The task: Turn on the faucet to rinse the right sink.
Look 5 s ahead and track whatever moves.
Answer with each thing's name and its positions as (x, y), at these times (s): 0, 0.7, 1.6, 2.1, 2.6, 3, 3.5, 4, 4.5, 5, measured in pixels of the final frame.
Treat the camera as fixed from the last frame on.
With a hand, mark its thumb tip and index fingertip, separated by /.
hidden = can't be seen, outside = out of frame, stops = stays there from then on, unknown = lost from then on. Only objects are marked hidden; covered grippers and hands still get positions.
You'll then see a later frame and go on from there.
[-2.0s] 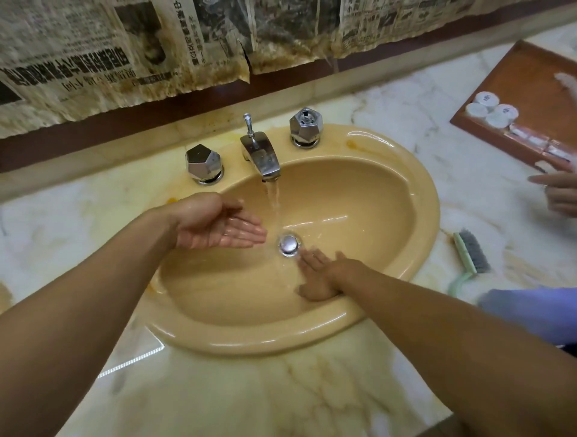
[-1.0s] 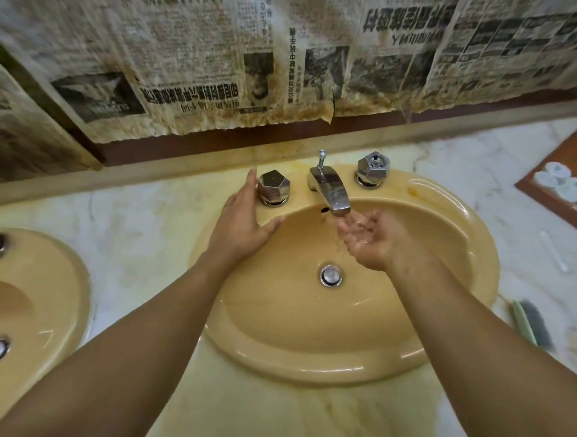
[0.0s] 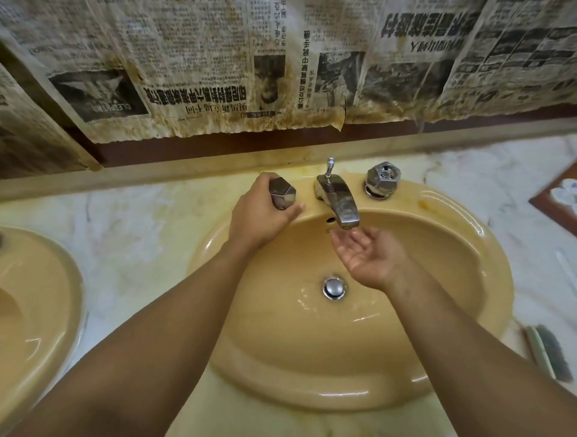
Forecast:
left hand: (304, 205)/(280, 181) (297, 205)/(277, 182) (276, 235)/(259, 192) (270, 239)/(259, 196) (238, 265)/(246, 221) (244, 261)/(222, 220) (250, 255)/(227, 204) (230, 313)/(200, 268) (242, 365)/(242, 329) (269, 405)/(253, 344)
right hand: (359, 227)/(342, 230) (302, 161)/(290, 175) (349, 214)/(316, 211) (359, 221)/(329, 221) (305, 237)/(283, 237) (369, 247)/(347, 239) (262, 232)/(246, 248) (358, 228)/(342, 223) (275, 307)/(255, 330) (364, 251)/(338, 251)

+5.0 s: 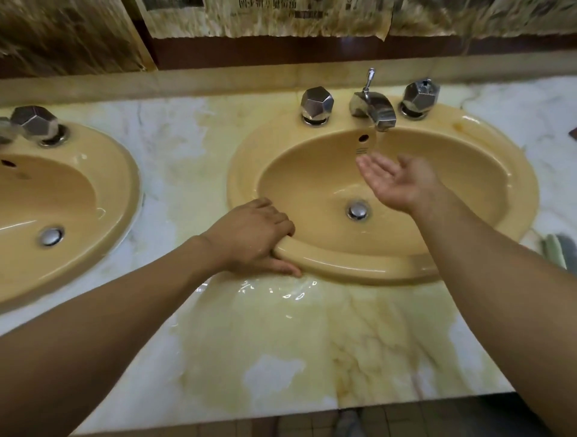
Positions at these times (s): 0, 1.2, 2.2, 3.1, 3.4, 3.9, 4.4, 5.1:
left hand: (300, 270)/(286, 232) (314, 277)/(301, 238) (447, 280)/(396, 269) (424, 284)/(376, 264) (479, 273)/(439, 269) (373, 150)/(391, 150) (395, 149)/(412, 148) (362, 154)/(380, 155)
right hand: (395, 158)/(370, 157) (412, 155)/(382, 160) (467, 215)/(453, 241) (422, 162)/(398, 164) (497, 219)/(477, 230) (476, 237)/(533, 247) (449, 236)/(520, 242) (450, 241)/(515, 223)

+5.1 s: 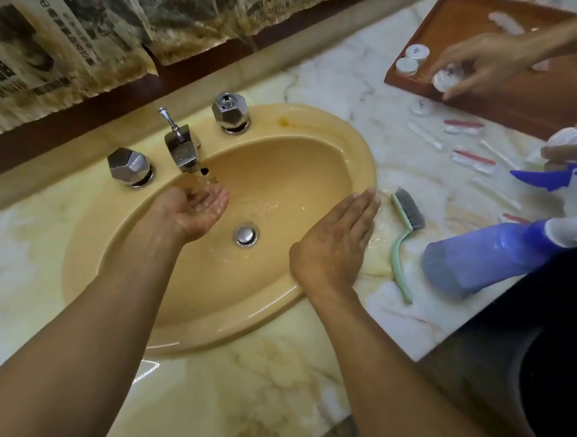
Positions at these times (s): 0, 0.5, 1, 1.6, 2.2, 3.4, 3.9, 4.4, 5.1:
left hand: (200, 194)/(220, 186) (228, 177)/(237, 170) (215, 187)/(234, 182) (248, 171)/(261, 164) (199, 189)/(213, 180) (226, 178)/(242, 170) (256, 121)/(282, 119) (209, 175)/(226, 165) (237, 124)/(255, 122)
right hand: (316, 240)/(358, 198) (316, 234)/(361, 190) (335, 217)/(369, 172) (339, 207)/(363, 162) (341, 221)/(364, 175) (345, 203)/(358, 150) (271, 147)/(271, 105) (332, 167)/(322, 125) (266, 144)/(265, 97)

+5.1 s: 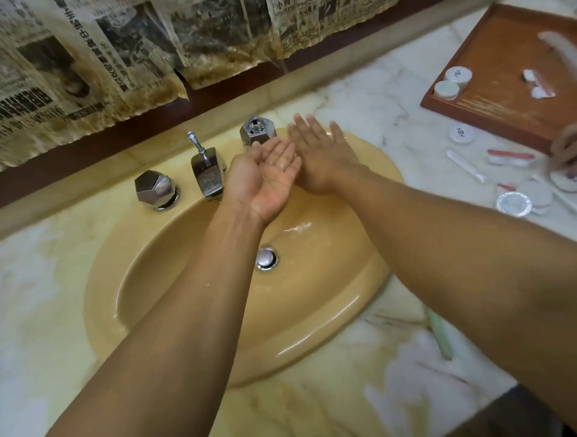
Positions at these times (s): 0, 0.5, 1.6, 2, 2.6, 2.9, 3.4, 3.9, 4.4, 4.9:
faceted chrome faucet knob with open top: (258, 132) (258, 132) (258, 132) (258, 132) (253, 136) (261, 141) (260, 142) (255, 145) (261, 140) (255, 135)
left hand: (265, 151)/(283, 147) (228, 202)/(249, 187) (207, 233)/(225, 224) (187, 313)/(196, 313) (165, 331)/(169, 336) (165, 332)/(165, 340) (163, 330)/(164, 341) (164, 329)/(165, 340) stops
right hand: (293, 169)/(295, 121) (341, 199)/(353, 156) (371, 217)/(381, 172) (315, 273)/(313, 273) (251, 173)/(230, 134) (263, 149)/(234, 144) (266, 150)/(240, 146) (252, 150)/(245, 142) (263, 152)/(239, 134) (243, 165)/(237, 141)

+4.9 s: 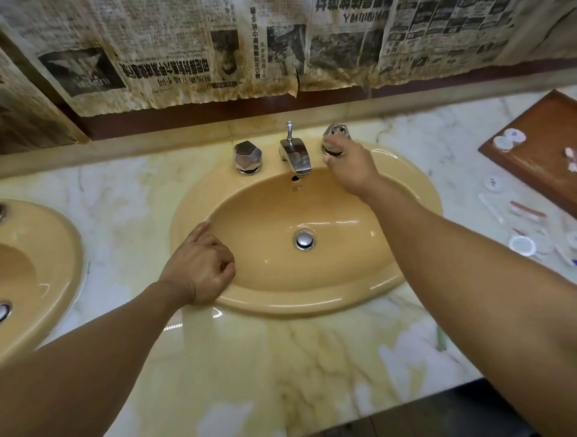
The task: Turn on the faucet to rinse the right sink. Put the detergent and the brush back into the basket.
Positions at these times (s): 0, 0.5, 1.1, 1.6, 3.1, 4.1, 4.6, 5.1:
green scrub brush with gray bristles: (442, 338) (442, 338) (442, 338) (442, 338) (174, 416) outside outside outside
purple detergent spray bottle: (522, 323) (522, 323) (522, 323) (522, 323) (356, 343) outside outside outside
left hand: (231, 262)/(225, 272) (240, 285)/(242, 284) (295, 347)/(292, 319) (465, 342)/(440, 312) outside/(156, 411) outside outside outside
right hand: (326, 157)/(325, 138) (345, 301)/(355, 268) (414, 370)/(430, 322) (543, 382)/outside (327, 389)/(359, 332) outside outside outside

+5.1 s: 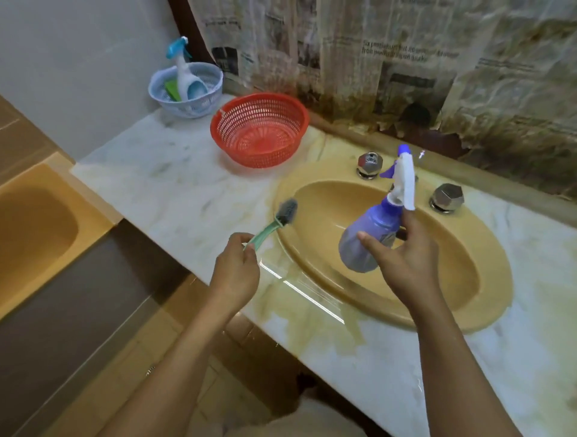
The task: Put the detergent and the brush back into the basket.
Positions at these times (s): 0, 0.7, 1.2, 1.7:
green scrub brush with gray bristles: (272, 226) (229, 108) (248, 124) (244, 119)
purple detergent spray bottle: (379, 225) (272, 92) (279, 116) (279, 117)
left hand: (247, 242)/(254, 239) (221, 118)/(219, 109) (238, 134)/(238, 141) (238, 131)/(237, 136)
right hand: (360, 236)/(380, 210) (260, 97)/(280, 79) (269, 125)/(289, 108) (268, 126)/(290, 106)

